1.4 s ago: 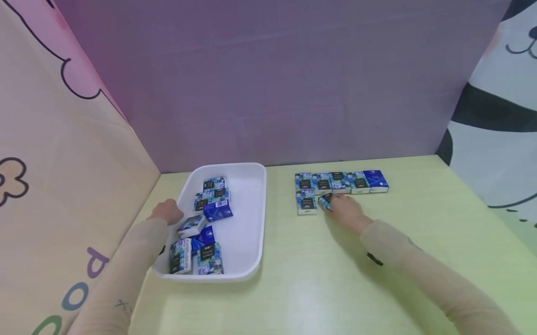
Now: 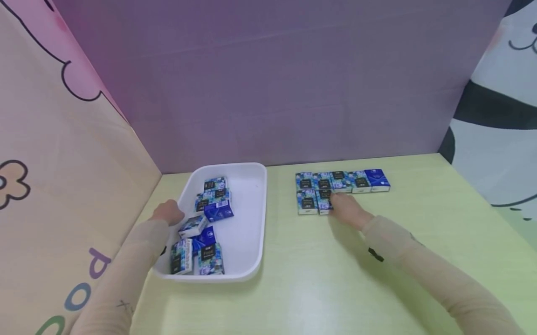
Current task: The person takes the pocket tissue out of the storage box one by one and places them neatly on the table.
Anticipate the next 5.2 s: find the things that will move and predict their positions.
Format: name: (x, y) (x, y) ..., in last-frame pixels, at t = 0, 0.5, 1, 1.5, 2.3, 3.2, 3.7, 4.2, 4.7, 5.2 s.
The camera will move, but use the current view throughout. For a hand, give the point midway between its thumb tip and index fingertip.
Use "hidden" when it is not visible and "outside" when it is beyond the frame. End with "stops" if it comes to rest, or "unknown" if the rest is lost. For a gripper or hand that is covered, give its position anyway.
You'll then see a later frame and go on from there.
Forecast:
right hand: (333, 208) (333, 208) (331, 209) (297, 202) (215, 262) (209, 268) stops

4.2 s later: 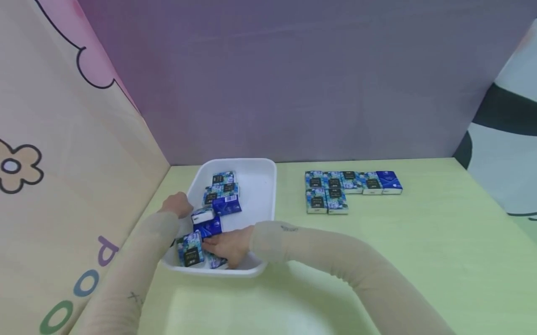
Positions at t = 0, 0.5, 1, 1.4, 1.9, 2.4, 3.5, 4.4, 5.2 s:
blue floral tissue pack: (216, 258) (216, 257) (218, 258) (219, 258) (225, 254) (230, 245) (251, 221) (301, 209) (337, 203)
right hand: (217, 257) (215, 258) (217, 259) (218, 259) (225, 250) (231, 241) (251, 220) (300, 208) (338, 203)

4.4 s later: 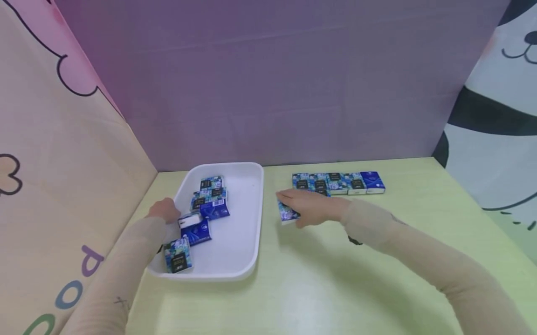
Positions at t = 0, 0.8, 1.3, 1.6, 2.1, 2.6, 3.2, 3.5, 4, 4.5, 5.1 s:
blue floral tissue pack: (288, 210) (323, 204) (341, 204) (344, 205) (347, 210) (344, 206) (342, 202) stops
right hand: (287, 209) (324, 203) (341, 203) (345, 205) (346, 209) (344, 207) (340, 204) (340, 204) (340, 205) (328, 202) (229, 223)

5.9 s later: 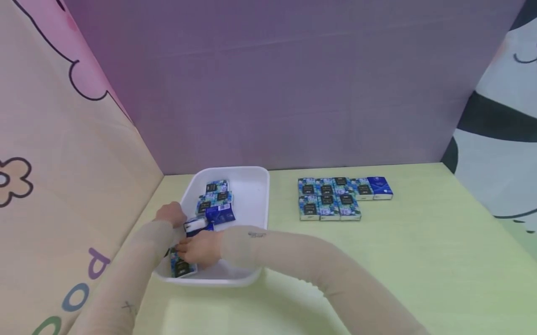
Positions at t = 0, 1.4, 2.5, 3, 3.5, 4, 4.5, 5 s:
blue floral tissue pack: (183, 262) (180, 264) (199, 243) (223, 232) (243, 226) (276, 218) (298, 217) (326, 210)
right hand: (189, 261) (187, 266) (202, 241) (223, 231) (243, 226) (275, 218) (297, 217) (324, 209)

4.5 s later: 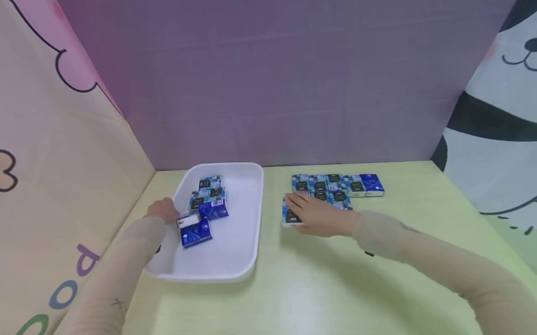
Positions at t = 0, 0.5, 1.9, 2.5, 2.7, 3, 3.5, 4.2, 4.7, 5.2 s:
blue floral tissue pack: (292, 213) (320, 206) (366, 212) (368, 213) (368, 213) (365, 210) (363, 206) stops
right hand: (291, 214) (317, 206) (365, 210) (368, 213) (369, 212) (367, 209) (364, 207) stops

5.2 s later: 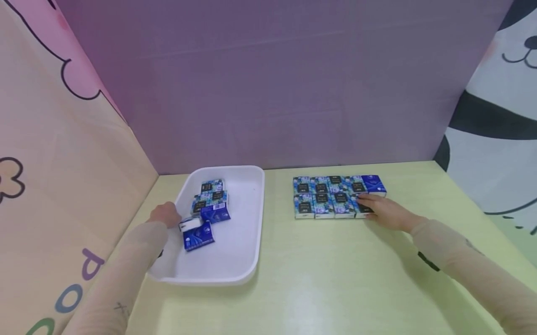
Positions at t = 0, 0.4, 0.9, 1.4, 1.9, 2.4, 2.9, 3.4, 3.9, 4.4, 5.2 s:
right hand: (362, 208) (361, 208) (333, 205) (274, 209) (211, 227) (207, 240) (203, 237) (195, 238) (197, 241) (192, 246) (208, 253)

